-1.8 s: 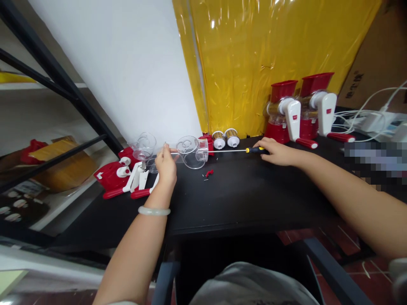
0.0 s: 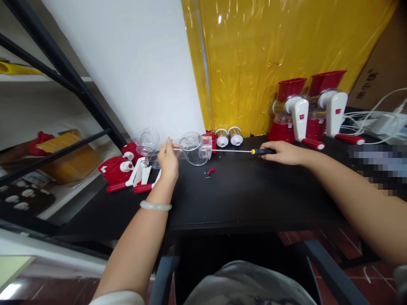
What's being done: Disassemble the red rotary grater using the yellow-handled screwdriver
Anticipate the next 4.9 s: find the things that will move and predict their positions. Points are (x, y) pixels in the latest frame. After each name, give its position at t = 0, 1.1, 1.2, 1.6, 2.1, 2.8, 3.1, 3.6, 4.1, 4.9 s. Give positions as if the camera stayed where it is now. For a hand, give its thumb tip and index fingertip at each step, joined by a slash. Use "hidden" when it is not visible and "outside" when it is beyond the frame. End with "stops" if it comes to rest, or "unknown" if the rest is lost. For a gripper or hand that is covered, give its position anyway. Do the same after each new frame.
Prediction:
right hand: (260, 157)/(262, 157) (262, 160)/(263, 158) (266, 160)/(261, 156) (266, 159)/(266, 152) (269, 159)/(259, 153) (257, 154)/(263, 150) (257, 149)/(258, 150) (257, 161)/(257, 155) (258, 164)/(261, 158) (257, 165)/(261, 158)

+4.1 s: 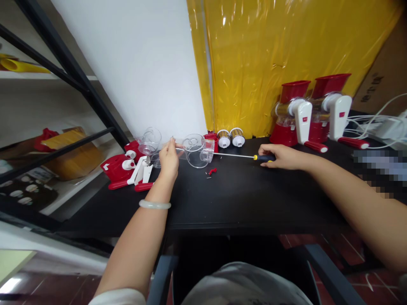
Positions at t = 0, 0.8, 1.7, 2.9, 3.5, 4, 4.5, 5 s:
yellow and black handled screwdriver: (254, 158) (254, 159) (251, 156) (252, 153) (248, 148) (247, 150) (249, 148) (250, 146)
left hand: (173, 137)/(179, 144) (173, 138)/(179, 145) (171, 136)/(177, 146) (170, 136)/(175, 145) (164, 136)/(171, 145) (166, 139)/(172, 146) (168, 142)/(175, 149) (170, 142)/(178, 151)
right hand: (260, 166)/(264, 160) (260, 167)/(264, 161) (265, 164)/(261, 158) (263, 159)/(267, 154) (260, 150)/(260, 145) (259, 145)/(261, 150) unknown

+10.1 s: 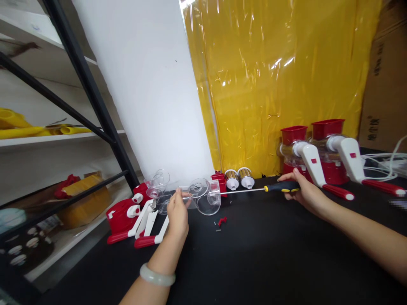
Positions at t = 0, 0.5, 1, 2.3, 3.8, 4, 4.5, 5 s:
right hand: (288, 170)/(282, 181) (288, 171)/(283, 182) (287, 170)/(283, 180) (282, 181)/(284, 182) (284, 175)/(283, 189) (283, 184)/(283, 181) (281, 182)/(283, 183) (281, 180)/(283, 186)

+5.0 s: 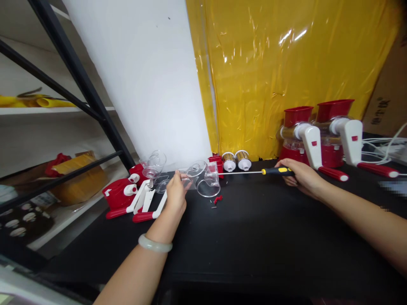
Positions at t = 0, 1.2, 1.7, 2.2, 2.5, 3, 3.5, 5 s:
yellow and black handled screwdriver: (262, 172) (263, 172) (263, 167) stops
left hand: (180, 168)/(185, 178) (181, 168)/(187, 179) (187, 168)/(194, 177) stops

